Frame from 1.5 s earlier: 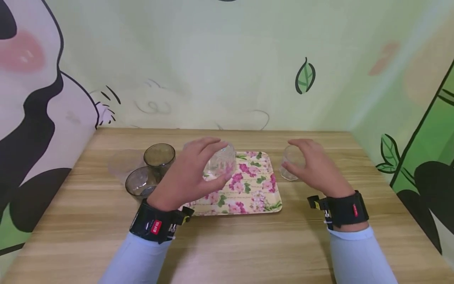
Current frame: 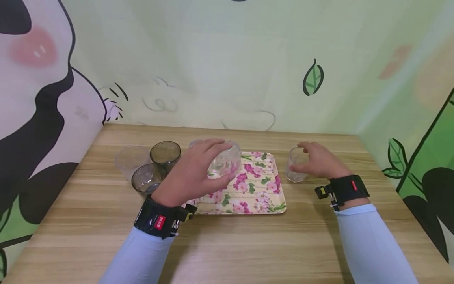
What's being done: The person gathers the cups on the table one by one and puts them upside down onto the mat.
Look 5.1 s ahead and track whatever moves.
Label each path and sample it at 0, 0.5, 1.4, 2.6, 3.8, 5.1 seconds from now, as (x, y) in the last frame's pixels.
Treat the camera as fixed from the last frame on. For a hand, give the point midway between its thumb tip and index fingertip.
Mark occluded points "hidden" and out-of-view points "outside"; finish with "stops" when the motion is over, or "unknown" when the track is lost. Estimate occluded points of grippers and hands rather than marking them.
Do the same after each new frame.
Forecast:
clear faceted glass cup: (297, 165) (300, 158) (296, 151) (273, 160) (255, 170) (249, 167)
left hand: (230, 158) (230, 160) (230, 158) (232, 159) (240, 166) (238, 166)
right hand: (286, 155) (289, 152) (290, 150) (275, 161) (262, 168) (273, 160)

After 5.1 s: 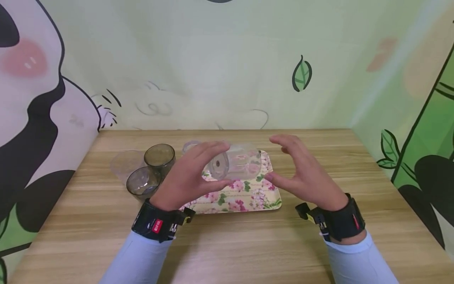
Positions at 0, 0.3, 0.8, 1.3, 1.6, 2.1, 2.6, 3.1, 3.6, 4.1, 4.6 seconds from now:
clear faceted glass cup: (235, 163) (238, 167) (242, 167) (246, 166) (248, 166) (251, 166) (252, 163) (251, 162) stops
left hand: (228, 164) (235, 168) (240, 164) (249, 161) (250, 162) (254, 160) (256, 159) (255, 158) (255, 158) (255, 157) (247, 153)
right hand: (262, 157) (263, 157) (261, 158) (262, 159) (261, 160) (258, 161) stops

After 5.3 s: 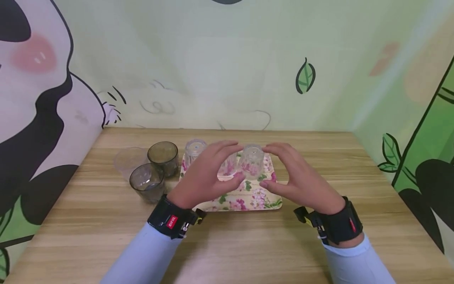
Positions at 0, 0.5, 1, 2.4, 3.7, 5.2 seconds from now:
smoky gray glass cup: (148, 183) (148, 183) (148, 183) (148, 183) (150, 189) (192, 173)
left hand: (240, 159) (234, 161) (230, 158) (169, 161) (162, 178) (193, 170)

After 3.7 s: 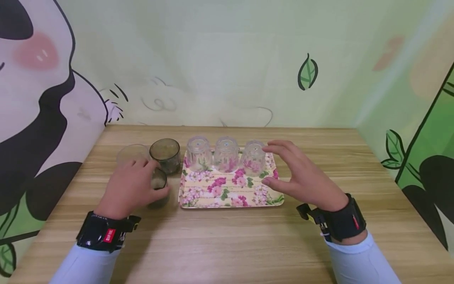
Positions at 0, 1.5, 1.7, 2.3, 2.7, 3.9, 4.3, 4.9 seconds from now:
smoky gray glass cup: (153, 186) (196, 170) (206, 168) (235, 172) (244, 173) (252, 172) (262, 180) (262, 181)
left hand: (165, 175) (196, 167) (203, 165) (226, 169) (234, 171) (233, 168) (226, 161) (224, 159)

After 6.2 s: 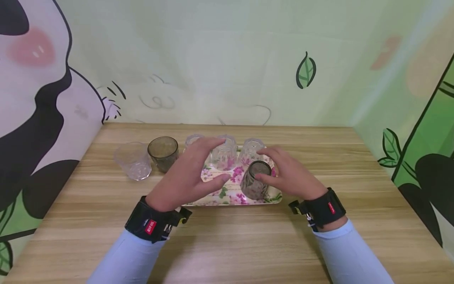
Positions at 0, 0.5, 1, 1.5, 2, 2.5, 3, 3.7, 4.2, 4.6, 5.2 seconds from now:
left hand: (225, 157) (226, 157) (228, 159) (229, 163) (231, 164) (230, 164) (216, 150) (193, 139) (180, 140) (178, 142) (174, 144)

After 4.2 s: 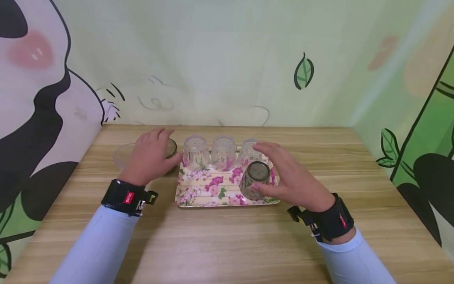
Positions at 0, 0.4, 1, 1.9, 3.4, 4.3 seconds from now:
smoky olive-gray glass cup: (167, 155) (167, 155) (167, 155) (166, 155) (164, 150) (160, 138)
left hand: (179, 141) (176, 143) (173, 145) (174, 149) (171, 147) (166, 135)

